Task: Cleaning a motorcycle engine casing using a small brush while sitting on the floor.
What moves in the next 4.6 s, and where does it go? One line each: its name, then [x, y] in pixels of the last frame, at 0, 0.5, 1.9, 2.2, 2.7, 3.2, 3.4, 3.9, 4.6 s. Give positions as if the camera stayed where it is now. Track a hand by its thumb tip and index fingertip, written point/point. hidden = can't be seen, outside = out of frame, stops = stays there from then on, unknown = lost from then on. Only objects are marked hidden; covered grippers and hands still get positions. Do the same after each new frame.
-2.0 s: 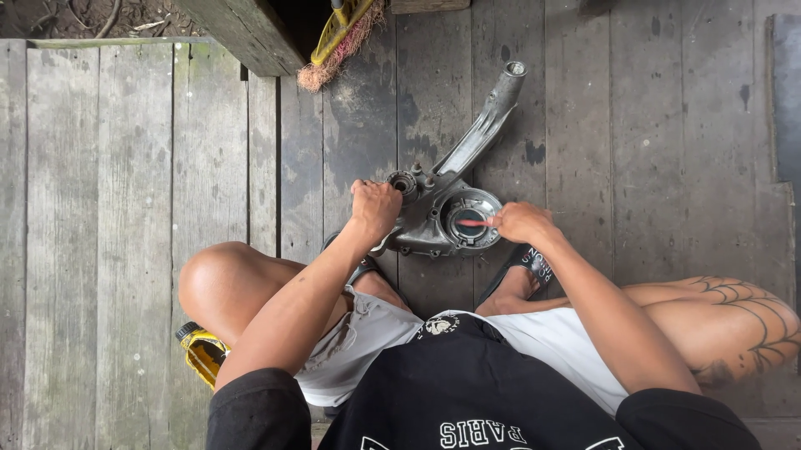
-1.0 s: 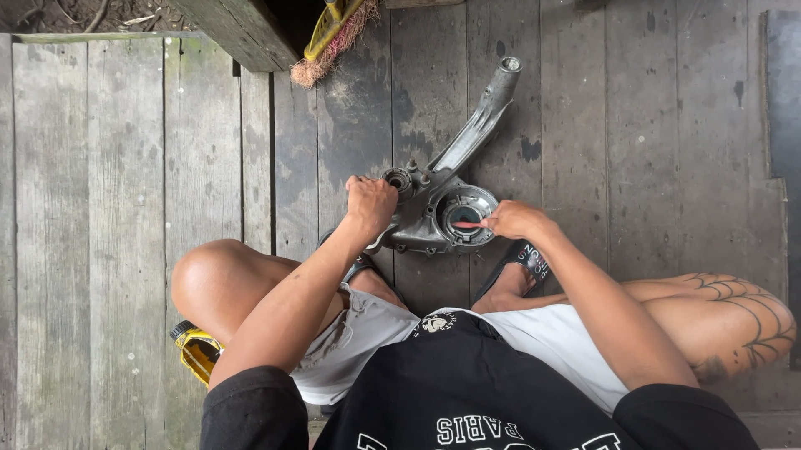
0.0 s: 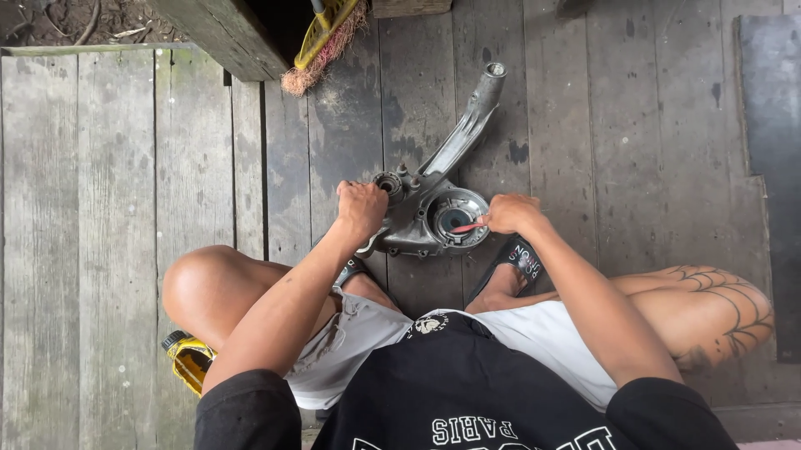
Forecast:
small red toothbrush: [469, 228] [449, 215] [450, 233] [448, 234] [448, 212] [411, 207] [409, 203] [418, 218] [464, 235]
left hand: [369, 203]/[366, 207] [368, 208]/[363, 210] [366, 210]/[365, 211] [366, 210]/[363, 212] [367, 211]/[365, 214] [365, 207]/[364, 211] [365, 214]/[360, 211] [353, 208]/[349, 208] [372, 209]/[358, 210]
right hand: [486, 219]/[492, 224] [460, 214]/[472, 222] [456, 229]/[467, 243] [463, 236]/[465, 237] [463, 212]/[470, 225] [421, 211]/[412, 226] [419, 209]/[410, 226] [432, 233]/[424, 253] [460, 251]/[456, 266]

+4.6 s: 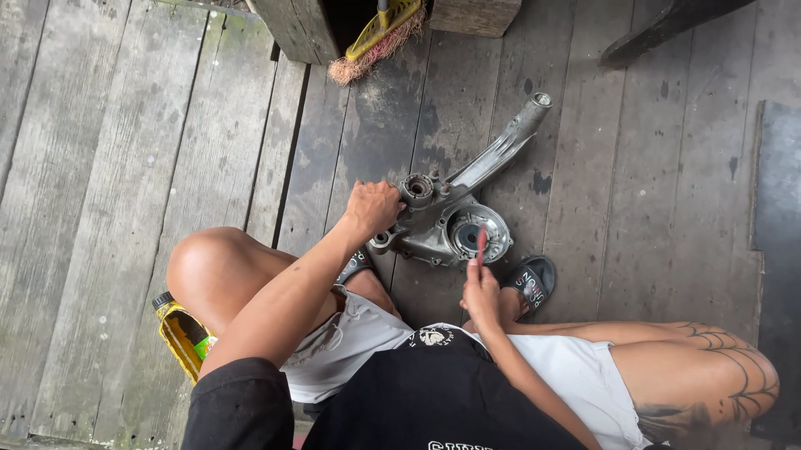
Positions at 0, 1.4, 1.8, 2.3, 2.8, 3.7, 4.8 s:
small red toothbrush: [481, 249] [486, 237] [465, 247] [466, 252] [474, 251] [456, 246] [463, 239]
left hand: [398, 205]/[384, 204] [439, 254]/[423, 274] [443, 258]/[423, 275] [444, 258]/[425, 275] [447, 262]/[424, 274] [433, 276]/[402, 206] [436, 273]/[404, 211]
right hand: [474, 263]/[466, 278] [498, 254]/[493, 265] [477, 262]/[470, 281] [477, 264]/[472, 282] [486, 264]/[481, 283] [472, 258]/[471, 279] [475, 251]/[471, 268]

